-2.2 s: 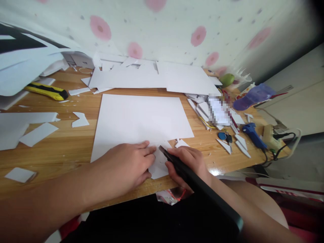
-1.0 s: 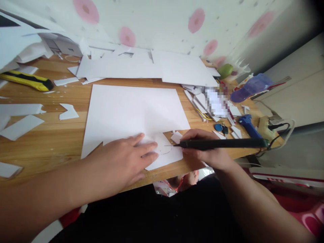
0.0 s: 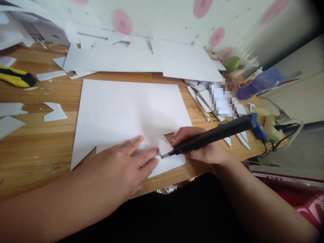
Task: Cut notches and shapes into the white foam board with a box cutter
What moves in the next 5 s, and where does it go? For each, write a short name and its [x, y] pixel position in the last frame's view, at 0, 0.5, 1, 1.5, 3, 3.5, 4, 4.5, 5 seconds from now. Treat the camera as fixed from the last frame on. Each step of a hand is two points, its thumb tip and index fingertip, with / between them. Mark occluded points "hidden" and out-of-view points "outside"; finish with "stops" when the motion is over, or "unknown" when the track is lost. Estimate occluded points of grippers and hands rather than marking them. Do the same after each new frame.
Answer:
black box cutter: [209, 137] [208, 136] [210, 131] [216, 124] outside outside outside [283, 201] [202, 141]
left hand: [146, 179]/[156, 161] [143, 176]/[156, 162] [138, 176]/[155, 162] [141, 174]/[156, 161] [123, 170]/[124, 150] [132, 184]/[137, 173] [136, 188]/[141, 176] [137, 184]/[142, 176] [133, 191]/[149, 173]
right hand: [180, 156]/[174, 148] [181, 156]/[174, 148] [185, 148]/[179, 143] [186, 143]/[185, 138] [283, 208]/[294, 201] outside/[309, 238] outside/[278, 231] [216, 190]/[216, 167] [162, 139]/[166, 144]

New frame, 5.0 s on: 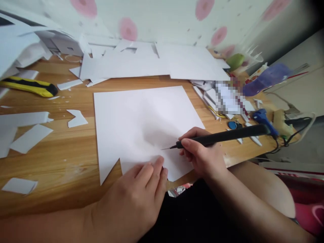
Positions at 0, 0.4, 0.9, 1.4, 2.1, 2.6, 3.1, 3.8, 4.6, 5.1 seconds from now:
black box cutter: [219, 138] [211, 144] [203, 142] [205, 140] [207, 132] [210, 135] [210, 129] [217, 125] [222, 129] [210, 132]
left hand: [154, 189]/[167, 171] [160, 186]/[165, 171] [158, 184]/[165, 172] [156, 185]/[165, 174] [165, 199]/[173, 174] [151, 186]/[166, 172] [154, 188]/[165, 172] [151, 187]/[165, 173] [154, 183]/[167, 170] [157, 184]/[167, 170]
right hand: [178, 138]/[181, 143] [175, 152]/[178, 145] [171, 151]/[175, 145] [171, 150]/[174, 145] [172, 144]/[177, 142] [171, 147]/[176, 144] [174, 141]/[179, 141] [178, 136]/[185, 141] [192, 130]/[192, 136] [174, 139]/[177, 143]

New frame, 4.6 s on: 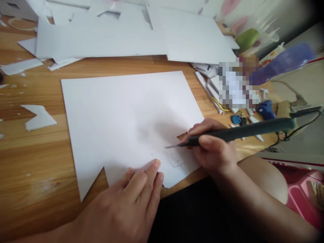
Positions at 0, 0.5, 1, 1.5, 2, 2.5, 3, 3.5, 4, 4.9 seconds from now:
black box cutter: [234, 134] [217, 136] [219, 138] [214, 132] [217, 128] [219, 125] [271, 149] [255, 186] [273, 186] [223, 181]
left hand: [147, 196]/[163, 177] [151, 197]/[163, 177] [150, 197]/[162, 176] [144, 194]/[161, 176] [145, 191]/[161, 174] [143, 192]/[161, 175] [147, 191]/[158, 174] [150, 226]/[161, 213] [138, 203]/[149, 200] unknown
right hand: [195, 133]/[193, 138] [171, 142]/[174, 145] [166, 147]/[174, 150] [169, 143]/[177, 146] [177, 137]/[183, 141] [180, 135]/[185, 139] [226, 135]/[225, 142] [195, 169]/[202, 153] [211, 163]/[217, 159] [206, 184]/[198, 173]

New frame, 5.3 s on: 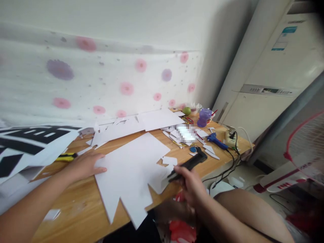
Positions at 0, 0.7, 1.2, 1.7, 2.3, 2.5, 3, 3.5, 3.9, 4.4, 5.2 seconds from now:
black box cutter: [187, 166] [178, 148] [191, 154] [180, 158] [175, 164] [169, 152] [166, 147] [168, 149] [167, 148] [167, 148] [170, 144]
notched white foam board: hidden [130, 189] [120, 209] [115, 194] stops
small white foam offcut: [170, 161] [155, 151] [143, 147] stops
right hand: [175, 166]/[180, 168] [165, 149]/[174, 154] [174, 158]/[177, 156] [161, 159]/[162, 154] [152, 169]/[155, 163] [152, 167]/[151, 163] [152, 165]/[151, 162] [153, 166]/[151, 164] [152, 165]/[152, 164] [152, 165]/[153, 165] [154, 157]/[154, 153]

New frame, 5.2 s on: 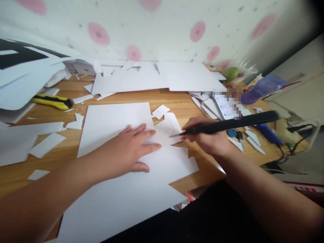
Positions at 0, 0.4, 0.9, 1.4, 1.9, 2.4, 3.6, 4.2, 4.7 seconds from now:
black box cutter: [228, 124] [248, 166] [229, 204] [273, 188] [287, 135] [225, 128] [214, 149] [212, 153] [215, 153]
notched white foam board: [122, 169] [122, 169] [127, 159] [147, 147] [148, 160] [139, 154] stops
small white foam offcut: [160, 111] [160, 111] [160, 111] [153, 104] stops
left hand: [143, 168]/[157, 148] [146, 164]/[157, 145] [108, 122]/[108, 111] [104, 125]/[101, 112] [163, 157]/[168, 137] [163, 160]/[169, 135] [163, 163]/[170, 136] stops
right hand: [185, 136]/[186, 131] [216, 165]/[212, 155] [207, 211]/[201, 200] [239, 184]/[231, 176] [232, 139]/[230, 132] [187, 125]/[192, 118] [184, 134]/[186, 132] [184, 137]/[186, 136] [187, 138]/[190, 140]

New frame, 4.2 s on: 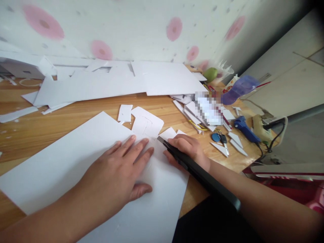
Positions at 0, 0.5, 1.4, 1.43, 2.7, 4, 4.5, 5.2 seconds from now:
black box cutter: [197, 172] [201, 171] [208, 175] [209, 175] [199, 152] [199, 160] [206, 164] [211, 149]
left hand: [144, 183]/[150, 151] [144, 184]/[150, 151] [142, 182]/[150, 151] [142, 181]/[149, 150] [147, 178]/[151, 149] [146, 178]/[152, 149] [145, 178]/[150, 148] [143, 174]/[149, 147]
right hand: [166, 153]/[167, 151] [169, 153]/[172, 156] [173, 156]/[175, 157] [173, 156]/[175, 157] [166, 144]/[170, 140] [166, 148]/[173, 149] [173, 153]/[178, 154] [176, 148]/[180, 142]

